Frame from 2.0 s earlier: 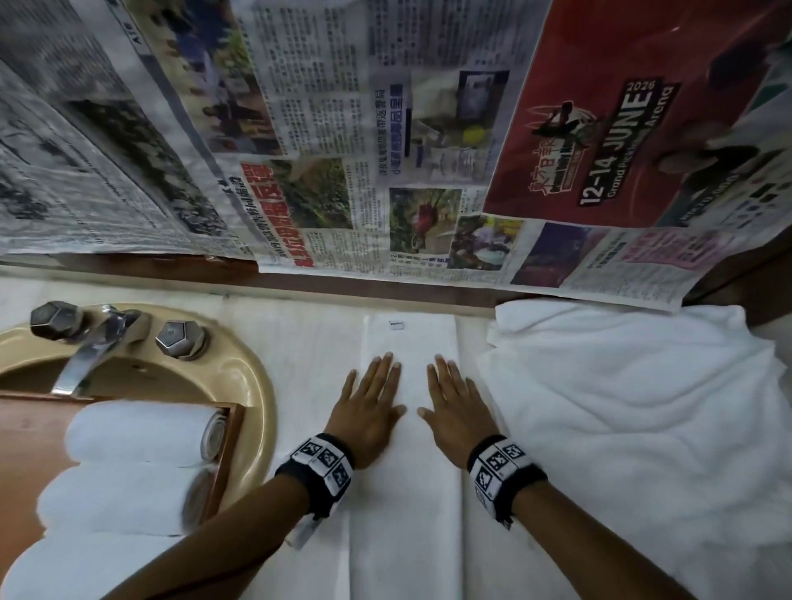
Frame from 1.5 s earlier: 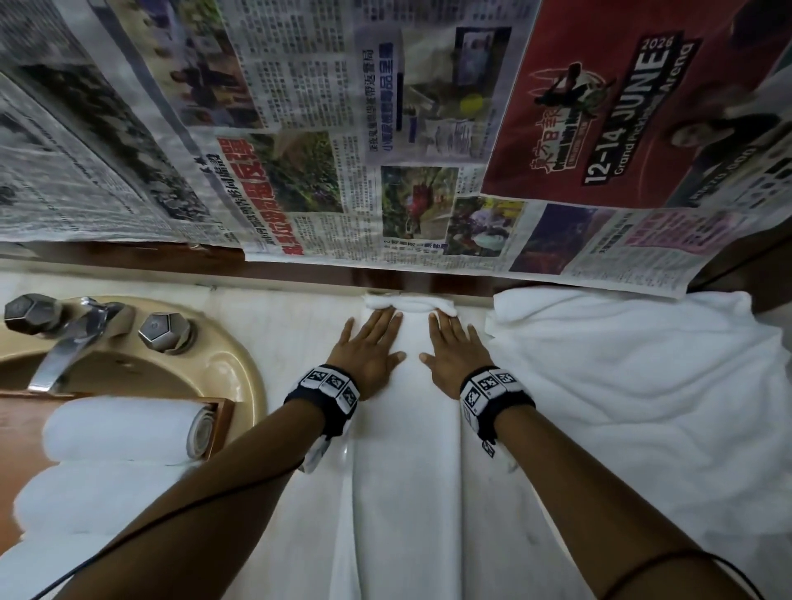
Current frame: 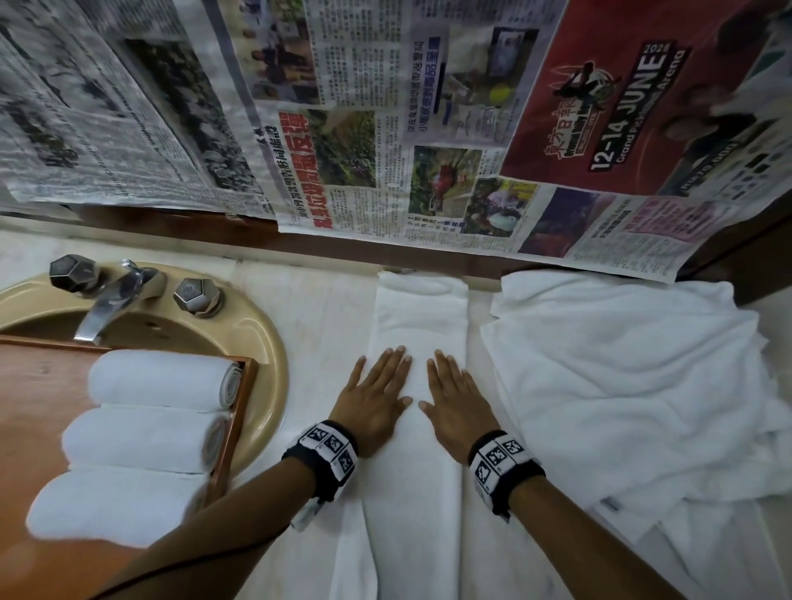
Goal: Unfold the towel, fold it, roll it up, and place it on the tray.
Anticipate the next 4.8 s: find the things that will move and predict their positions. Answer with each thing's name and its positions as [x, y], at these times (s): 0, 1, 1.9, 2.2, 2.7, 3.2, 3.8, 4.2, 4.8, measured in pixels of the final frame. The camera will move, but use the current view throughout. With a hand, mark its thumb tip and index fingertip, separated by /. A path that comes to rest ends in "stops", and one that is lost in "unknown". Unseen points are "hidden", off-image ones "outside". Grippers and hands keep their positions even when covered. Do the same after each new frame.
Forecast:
white hand towel: [412, 452] [405, 480] [405, 516] [405, 533] [412, 485] [414, 484] [408, 477] [408, 474] [407, 506]
left hand: [407, 394]/[406, 356] [362, 517]/[356, 462] outside outside [428, 527]/[420, 473] [386, 484]/[374, 432] [380, 441]/[372, 396] [387, 438]/[383, 394] [342, 568]/[337, 512]
right hand: [422, 398]/[432, 360] [422, 522]/[439, 467] outside outside [440, 542]/[447, 494] [436, 548]/[448, 496] [430, 532]/[445, 503] [430, 484]/[442, 435] [455, 594]/[470, 536]

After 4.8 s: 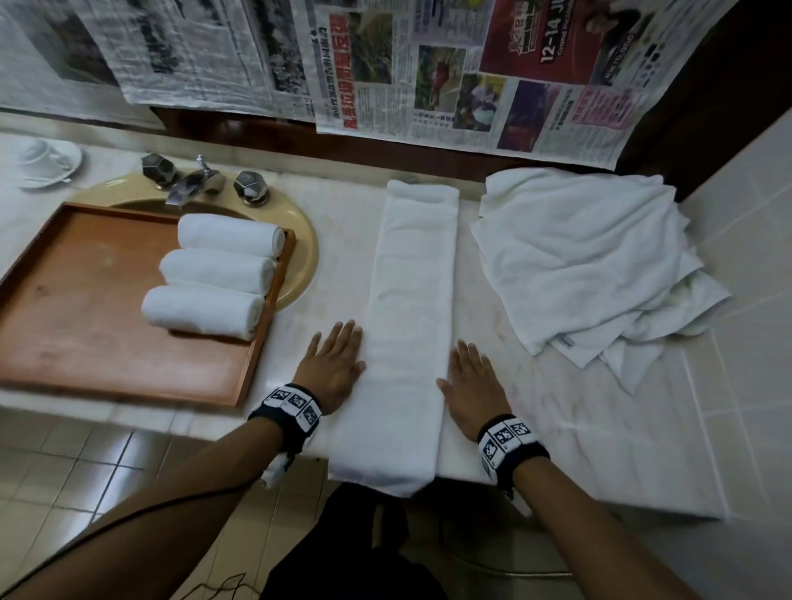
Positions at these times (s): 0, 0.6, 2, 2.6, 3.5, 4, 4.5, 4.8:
white hand towel: [408, 322] [403, 337] [398, 339] [400, 339] [404, 345] [405, 342] stops
left hand: [360, 361]/[357, 329] [376, 436]/[379, 394] [346, 436]/[350, 429] [353, 460]/[353, 441] [344, 438]/[348, 429] [351, 458]/[352, 443] [352, 437]/[354, 419] [344, 430]/[354, 429]
right hand: [442, 379]/[455, 348] [396, 448]/[414, 398] [427, 457]/[420, 449] [415, 501]/[421, 476] [432, 458]/[437, 449] [429, 495]/[433, 468] [442, 448]/[435, 438] [446, 443]/[439, 441]

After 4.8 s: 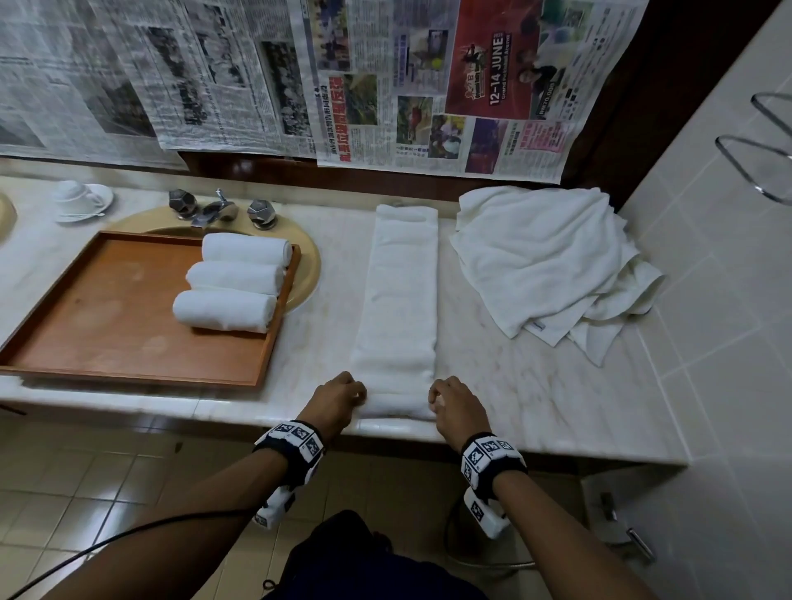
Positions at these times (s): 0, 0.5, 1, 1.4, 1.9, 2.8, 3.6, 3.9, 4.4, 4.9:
white hand towel: [398, 319] [399, 319] [399, 315] [399, 314] [399, 310] [399, 307] [396, 294] [396, 293] [396, 287] [398, 283]
left hand: [351, 402]/[360, 401] [365, 411]/[364, 399] [360, 383]/[363, 376] [363, 386]/[366, 387] [367, 385]/[371, 371] [372, 382]/[370, 364] [375, 353]/[370, 337] [372, 348]/[369, 336] [368, 323]/[371, 313] [375, 325]/[376, 315]
right hand: [441, 408]/[434, 405] [431, 439]/[429, 413] [428, 390]/[428, 386] [435, 403]/[429, 399] [423, 392]/[426, 381] [427, 404]/[429, 377] [429, 339]/[428, 344] [419, 364]/[425, 342] [424, 323]/[433, 319] [426, 326]/[427, 318]

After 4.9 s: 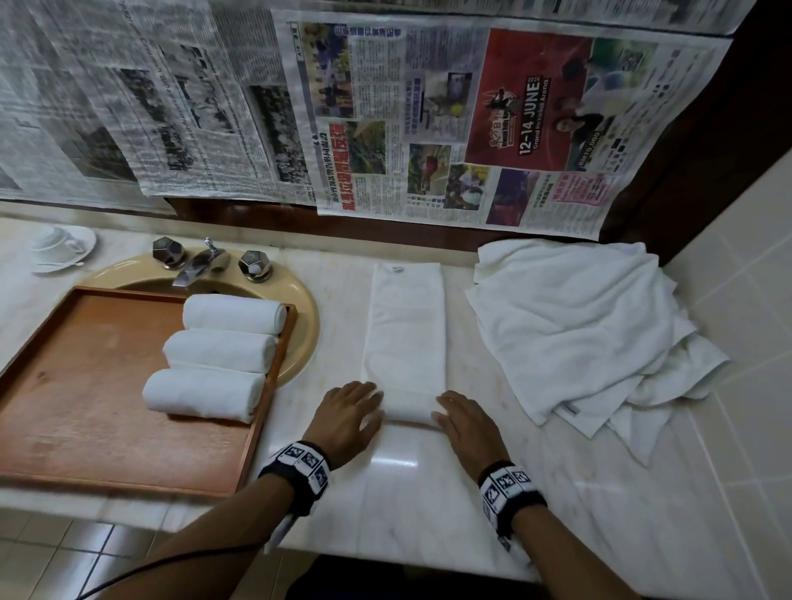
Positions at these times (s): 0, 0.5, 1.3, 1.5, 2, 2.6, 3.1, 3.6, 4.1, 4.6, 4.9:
white hand towel: [406, 361] [406, 360] [406, 363] [406, 363] [407, 360] [406, 357] [395, 372] stops
left hand: [378, 416]/[379, 400] [373, 409]/[380, 385] [375, 384]/[372, 367] [383, 385]/[379, 379] [380, 377]/[381, 362] [378, 397]/[383, 361] [376, 390]/[366, 373] [380, 401]/[369, 372] [376, 383]/[365, 362] [372, 390]/[363, 369] [372, 369]/[363, 365]
right hand: [438, 418]/[439, 405] [430, 419]/[436, 397] [431, 417]/[442, 394] [433, 403]/[443, 389] [439, 371]/[449, 373] [434, 402]/[437, 372] [431, 370]/[443, 373] [425, 355]/[443, 368] [419, 389]/[428, 362] [423, 386]/[438, 393] [424, 366]/[438, 391]

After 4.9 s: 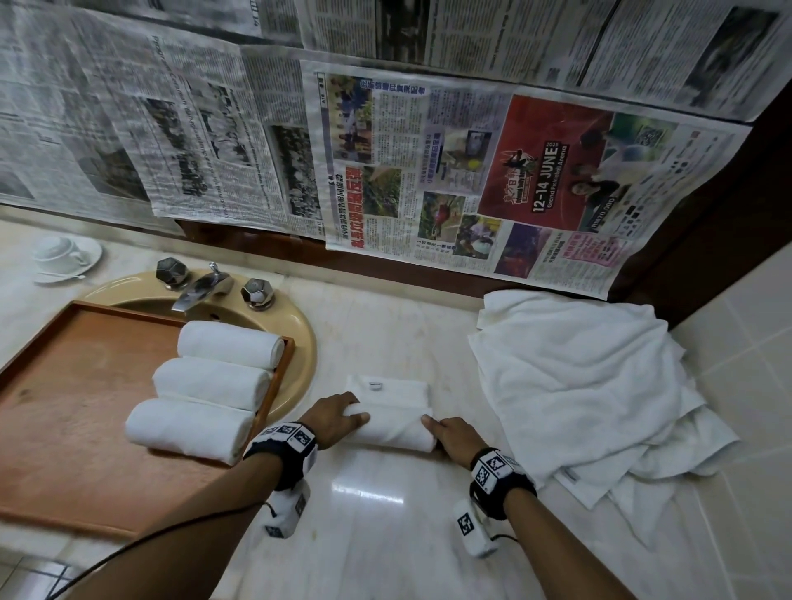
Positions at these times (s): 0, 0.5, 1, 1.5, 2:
white hand towel: [390, 421] [386, 409] [393, 394] [390, 399] [403, 420]
left hand: [366, 415]/[358, 408] [375, 395]/[367, 382] [384, 382]/[380, 365] [385, 397]/[381, 364] [394, 442]/[404, 388]
right hand: [421, 416]/[433, 444] [401, 439]/[399, 403] [402, 388]/[411, 366] [404, 412]/[415, 371] [418, 436]/[410, 401]

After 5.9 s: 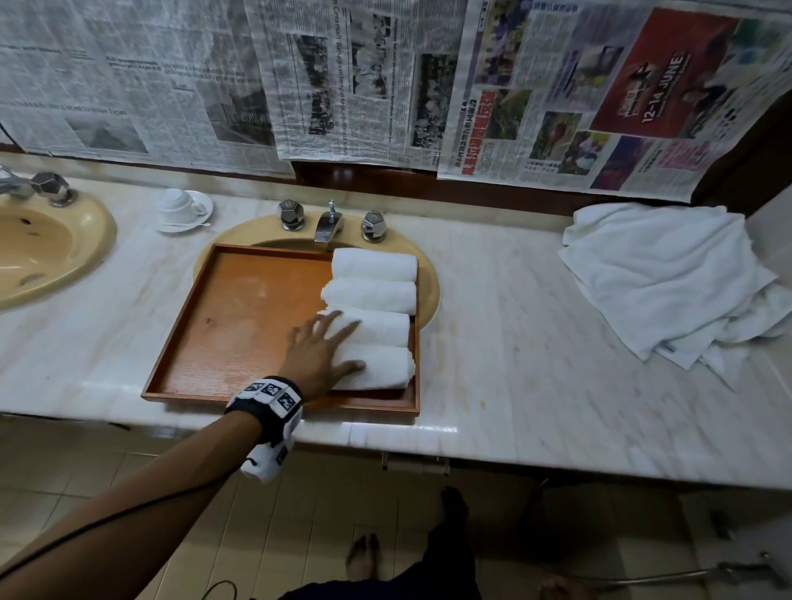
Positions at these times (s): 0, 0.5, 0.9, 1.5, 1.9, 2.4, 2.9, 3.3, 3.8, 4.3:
white hand towel: [661, 270] [661, 270] [661, 270] [661, 270] [661, 270] hidden hidden hidden [788, 172] outside

